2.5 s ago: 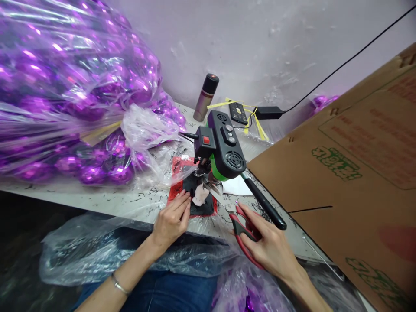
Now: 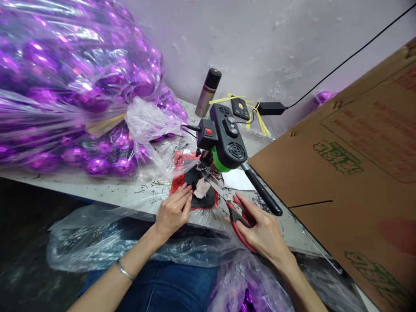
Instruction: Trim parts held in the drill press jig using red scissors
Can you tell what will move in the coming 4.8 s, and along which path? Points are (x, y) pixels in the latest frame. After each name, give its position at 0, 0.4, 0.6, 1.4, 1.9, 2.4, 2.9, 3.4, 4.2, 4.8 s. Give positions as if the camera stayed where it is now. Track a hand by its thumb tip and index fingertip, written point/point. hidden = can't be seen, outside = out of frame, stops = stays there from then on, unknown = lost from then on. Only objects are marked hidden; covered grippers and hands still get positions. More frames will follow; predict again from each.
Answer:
red-handled scissors: (229, 205) (230, 205) (230, 205) (232, 207) (228, 204) (228, 204) (227, 202) (242, 211) (241, 227) (236, 230)
left hand: (190, 198)/(196, 192) (190, 198)/(196, 193) (190, 198)/(196, 192) (191, 197)/(196, 192) (190, 197)/(195, 192) (190, 198)/(197, 193) (190, 198)/(196, 193) (190, 198)/(197, 192) (189, 194)/(196, 188) (205, 177)/(212, 177)
right hand: (237, 216)/(235, 192) (234, 216)/(234, 196) (233, 215)/(234, 194) (235, 218)/(235, 196) (233, 216)/(233, 195) (236, 214)/(232, 196) (234, 213)/(230, 194) (248, 221)/(240, 202) (232, 240)/(238, 215) (230, 242)/(236, 221)

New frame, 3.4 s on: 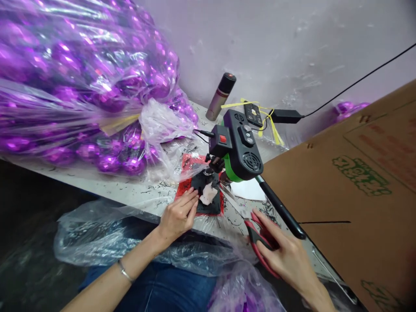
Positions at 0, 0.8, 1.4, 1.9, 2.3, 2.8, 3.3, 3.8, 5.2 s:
red-handled scissors: (248, 222) (246, 238) (240, 241) (236, 241) (242, 243) (237, 242) (234, 245) (231, 249) (228, 247)
left hand: (195, 203)/(202, 197) (194, 199)/(202, 193) (212, 183)/(219, 184) (211, 184)/(218, 183) (211, 181)/(213, 183) (213, 182)/(214, 184) (210, 179)/(211, 181) (214, 181)/(215, 180) (210, 176)/(210, 178)
right hand: (255, 233)/(246, 212) (236, 252)/(244, 225) (233, 253)/(240, 231) (232, 254)/(237, 232) (239, 256)/(242, 234) (235, 258)/(239, 234) (230, 260)/(236, 235) (227, 267)/(234, 240) (224, 264)/(232, 237)

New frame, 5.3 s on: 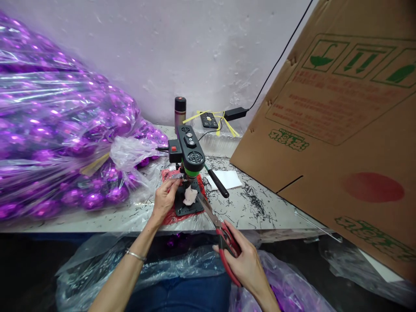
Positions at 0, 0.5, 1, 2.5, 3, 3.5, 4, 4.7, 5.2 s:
red-handled scissors: (219, 229) (212, 204) (213, 198) (212, 190) (211, 196) (208, 204) (220, 198) (211, 193) (211, 191)
left hand: (179, 182)/(182, 185) (181, 216)/(185, 209) (186, 217)/(190, 210) stops
right hand: (220, 244)/(222, 220) (221, 214)/(216, 193) (220, 208)/(214, 188) (221, 198)/(209, 184) (217, 206)/(208, 187) (209, 215)/(208, 198) (228, 208)/(220, 192) (218, 204)/(211, 185) (219, 202)/(210, 184)

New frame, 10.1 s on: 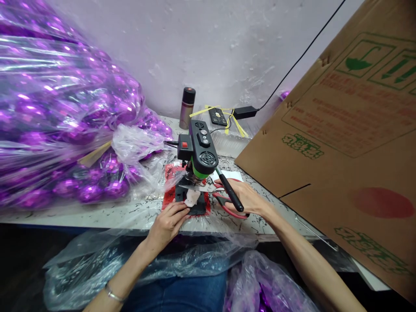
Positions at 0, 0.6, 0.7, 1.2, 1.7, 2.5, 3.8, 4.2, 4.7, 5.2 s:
red-handled scissors: (215, 191) (210, 207) (213, 203) (217, 198) (216, 196) (215, 198) (213, 194) (213, 194) (211, 191) (210, 190)
right hand: (225, 202)/(213, 184) (218, 217)/(212, 198) (222, 214)/(213, 197) (221, 210)/(213, 200) (228, 209)/(219, 187) (226, 210)/(219, 191) (215, 210)/(214, 190) (218, 210)/(214, 189) (220, 206)/(211, 185) (218, 204)/(209, 183)

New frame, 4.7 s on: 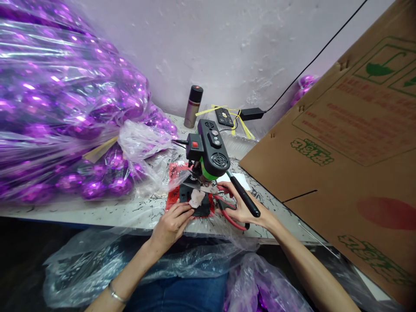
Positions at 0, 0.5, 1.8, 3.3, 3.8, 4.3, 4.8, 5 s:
right hand: (225, 208)/(216, 186) (223, 206)/(214, 185) (223, 198)/(216, 185) (221, 202)/(215, 188) (223, 205)/(213, 185) stops

